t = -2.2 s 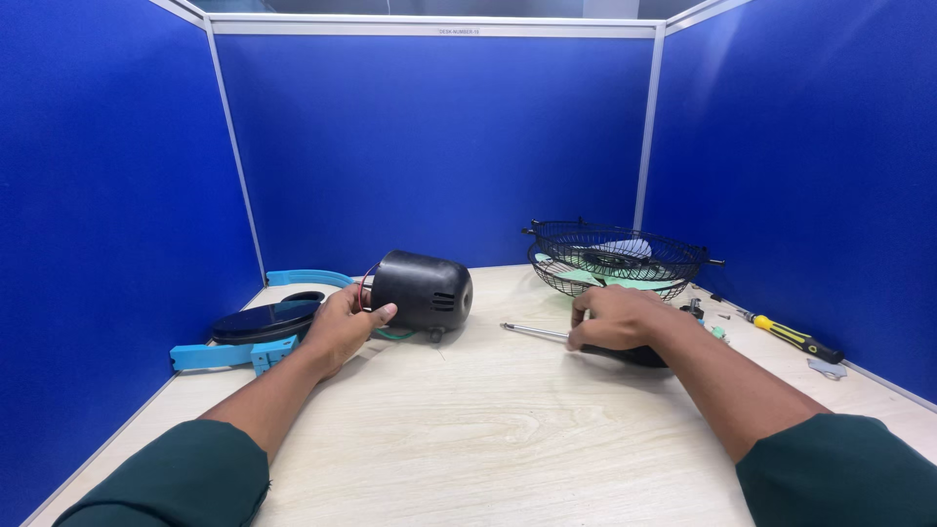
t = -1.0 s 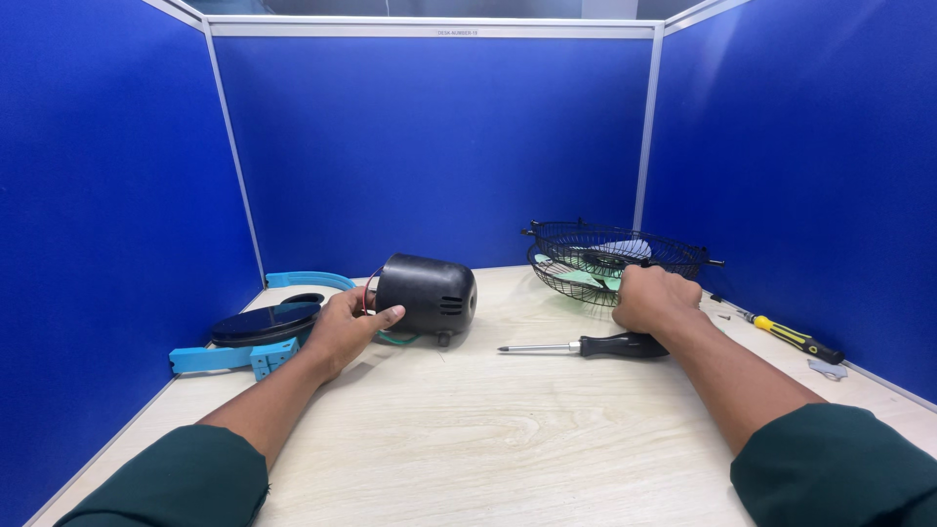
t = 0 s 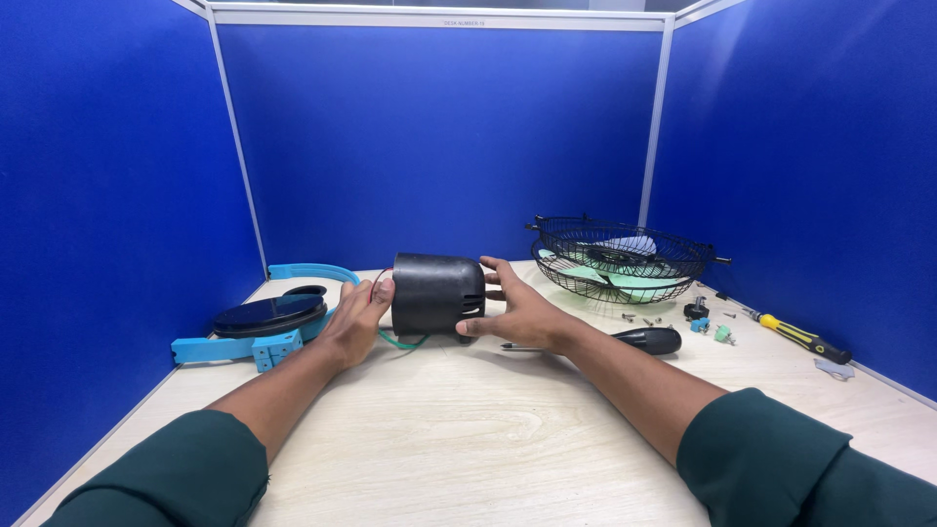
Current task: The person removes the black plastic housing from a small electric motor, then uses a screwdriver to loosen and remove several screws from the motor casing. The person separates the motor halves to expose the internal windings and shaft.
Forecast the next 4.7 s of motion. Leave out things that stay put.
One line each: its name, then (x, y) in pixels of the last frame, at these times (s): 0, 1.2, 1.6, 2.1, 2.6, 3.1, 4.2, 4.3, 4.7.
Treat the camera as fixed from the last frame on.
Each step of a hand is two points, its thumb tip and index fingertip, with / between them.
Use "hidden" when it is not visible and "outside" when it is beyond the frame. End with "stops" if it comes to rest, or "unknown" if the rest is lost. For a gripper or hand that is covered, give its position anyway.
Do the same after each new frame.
black plastic motor housing: (438, 294) (513, 266) (519, 290) (512, 291) (505, 264) (489, 249) stops
metal electric motor with wires: (385, 291) (414, 304) (415, 308) (415, 308) (420, 308) (431, 305) (417, 307) stops
black-handled screwdriver: (613, 343) (613, 343) (613, 343) (613, 343) (613, 343) (613, 343) (577, 334) (569, 321) (550, 309)
bent metal bracket: hidden (460, 298) (464, 305) (462, 305) (468, 305) (480, 302) (464, 308) stops
left hand: (386, 276)/(392, 300) (373, 314)/(385, 318) (373, 317)/(387, 316) (379, 311)/(388, 317) (384, 312)/(397, 316) (394, 296)/(406, 310) (437, 344)/(392, 255) (440, 344)/(401, 258) (443, 345)/(409, 279)
right hand: (457, 336)/(483, 257) (525, 271)/(552, 219) (511, 292)/(540, 239) (513, 279)/(530, 272) (506, 311)/(508, 285) (498, 297)/(511, 270) (595, 348)/(603, 342) (583, 337)/(593, 336) (571, 325)/(571, 312)

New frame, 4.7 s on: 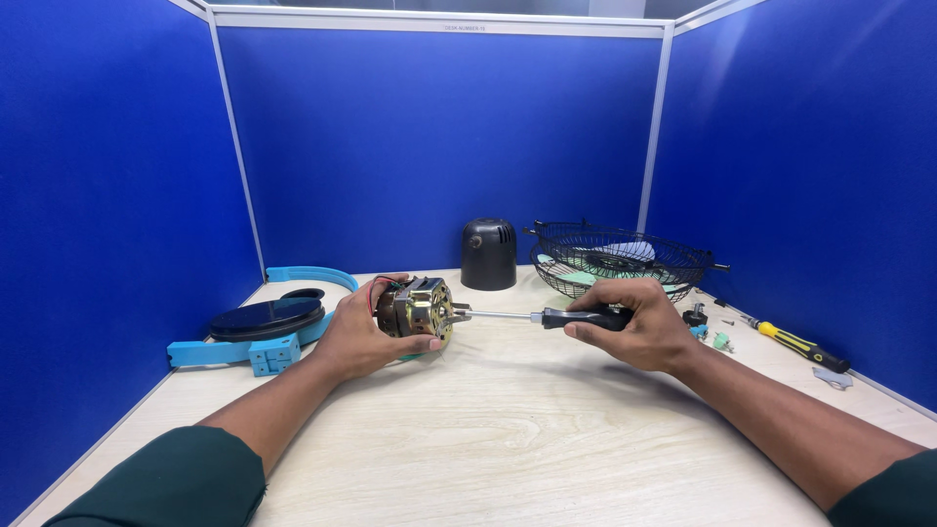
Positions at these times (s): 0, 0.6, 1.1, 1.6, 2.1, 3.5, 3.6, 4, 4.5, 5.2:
metal electric motor with wires: (416, 310) (417, 310) (416, 308) (418, 309) (356, 303) (416, 308) stops
black-handled screwdriver: (553, 318) (537, 337) (532, 326) (536, 327) (490, 314) (537, 325) (535, 320) (529, 320) stops
bent metal bracket: (463, 312) (464, 315) (463, 313) (461, 314) (401, 303) (459, 311) stops
left hand: (442, 351)/(408, 284) (446, 351)/(405, 290) (444, 352)/(404, 290) (445, 353)/(404, 288) (385, 345)/(333, 276) (443, 350)/(399, 285) stops
right hand: (571, 332)/(572, 319) (556, 349)/(558, 336) (561, 342)/(553, 318) (558, 346)/(548, 320) (513, 314)/(506, 308) (574, 320)/(571, 338) (567, 340)/(557, 314) (568, 324)/(562, 306) (575, 310)/(563, 310) (573, 289)/(563, 301)

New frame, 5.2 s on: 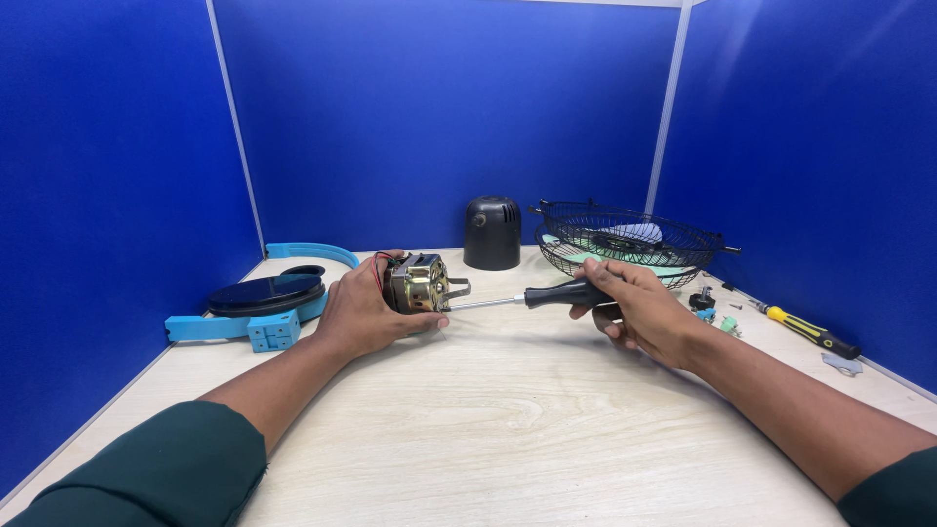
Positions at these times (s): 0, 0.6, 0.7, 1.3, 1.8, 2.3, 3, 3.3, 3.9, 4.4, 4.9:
black-handled screwdriver: (537, 297) (537, 297) (537, 300) (537, 300) (537, 297) (567, 257) (545, 267) (545, 268) (546, 271) (543, 270) (542, 278)
small silver screw: (447, 309) (447, 308) (446, 309) (446, 309) (445, 308) (452, 332) stops
right hand: (584, 269)/(573, 281) (582, 296)/(574, 281) (585, 285)/(577, 285) (585, 283)/(573, 279) (583, 316)/(570, 287) (610, 264)/(609, 250) (586, 274)/(586, 259) (589, 273)/(586, 258) (593, 256)/(585, 270) (587, 274)/(582, 268) (583, 270)/(576, 280)

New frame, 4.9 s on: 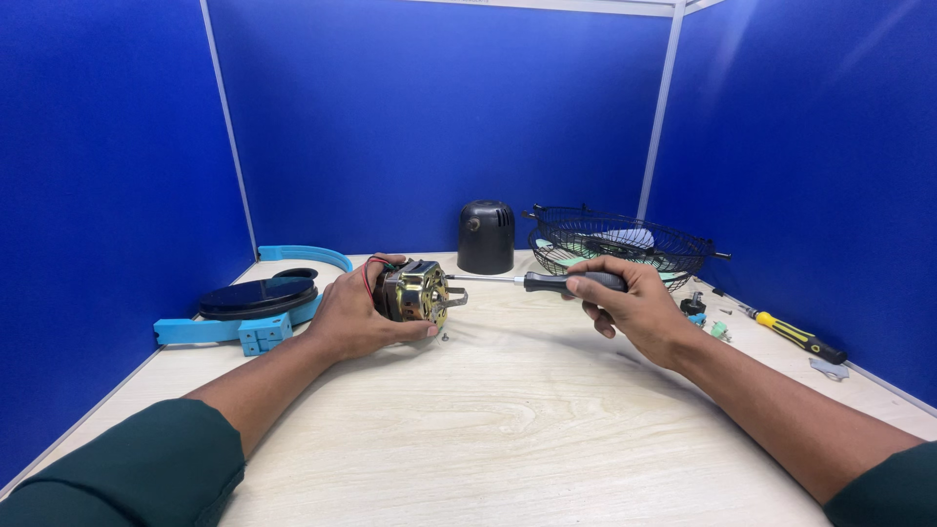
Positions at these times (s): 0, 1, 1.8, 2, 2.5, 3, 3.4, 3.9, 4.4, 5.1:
right hand: (576, 275)/(570, 285) (576, 302)/(575, 273) (583, 269)/(578, 278) (582, 293)/(581, 274) (584, 282)/(577, 283) (586, 293)/(580, 273) (582, 274)/(572, 279) (582, 298)/(577, 271) (584, 277)/(571, 281) (588, 275)/(572, 282)

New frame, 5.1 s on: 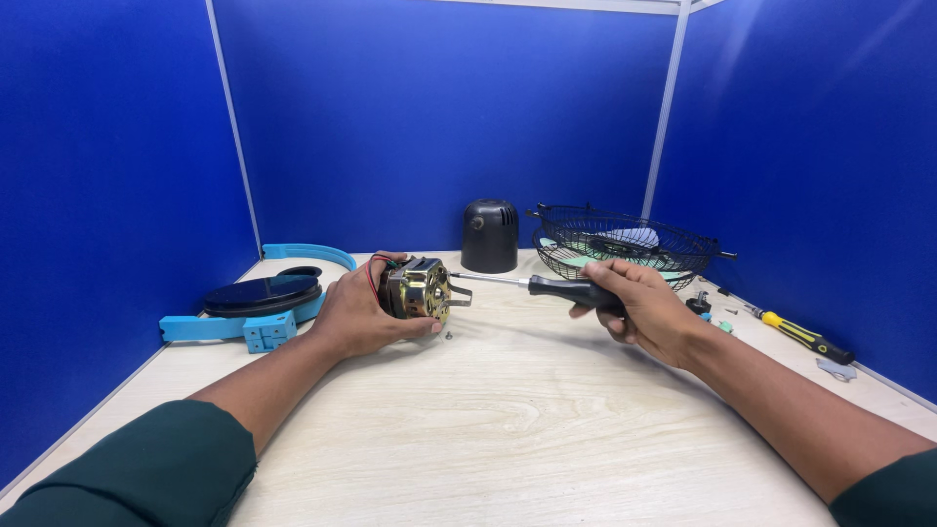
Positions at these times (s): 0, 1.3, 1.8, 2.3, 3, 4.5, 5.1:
black-handled screwdriver: (540, 285) (573, 296) (649, 335) (666, 332) stops
bent metal bracket: (464, 296) (476, 311) (532, 322) (521, 316) (561, 296) (586, 294) (586, 294)
small silver screw: (452, 275) (495, 302) (554, 333) hidden hidden hidden hidden
left hand: (436, 334)/(404, 267) (439, 332)/(405, 266) (437, 333)/(404, 267) (438, 332)/(404, 266) (436, 332)/(404, 267) (382, 267)/(392, 264) (398, 289)/(365, 299)
right hand: (593, 274)/(577, 280) (614, 285)/(607, 285) (688, 349)/(663, 333) (536, 336)/(542, 328) (542, 322)/(561, 310) (499, 323)/(518, 302) (597, 331)/(571, 335)

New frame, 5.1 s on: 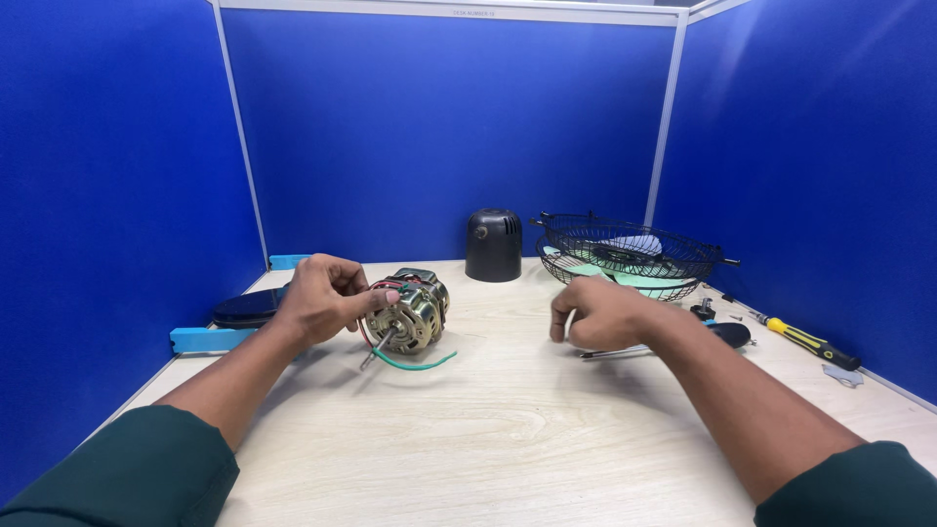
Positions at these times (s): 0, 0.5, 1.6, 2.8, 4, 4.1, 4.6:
black-handled screwdriver: (703, 337) (664, 347) (558, 317) (522, 321) (524, 304) (525, 301) (521, 289)
left hand: (396, 297)/(364, 307) (391, 303)/(403, 282) (436, 305)/(400, 309) (446, 311)/(404, 291) (430, 309)/(419, 286) stops
right hand: (594, 336)/(568, 340) (658, 349)/(622, 346) (560, 328)/(558, 320) (524, 324)/(519, 326) (541, 306)/(541, 322) (539, 304)/(540, 319) (539, 306)/(539, 286)

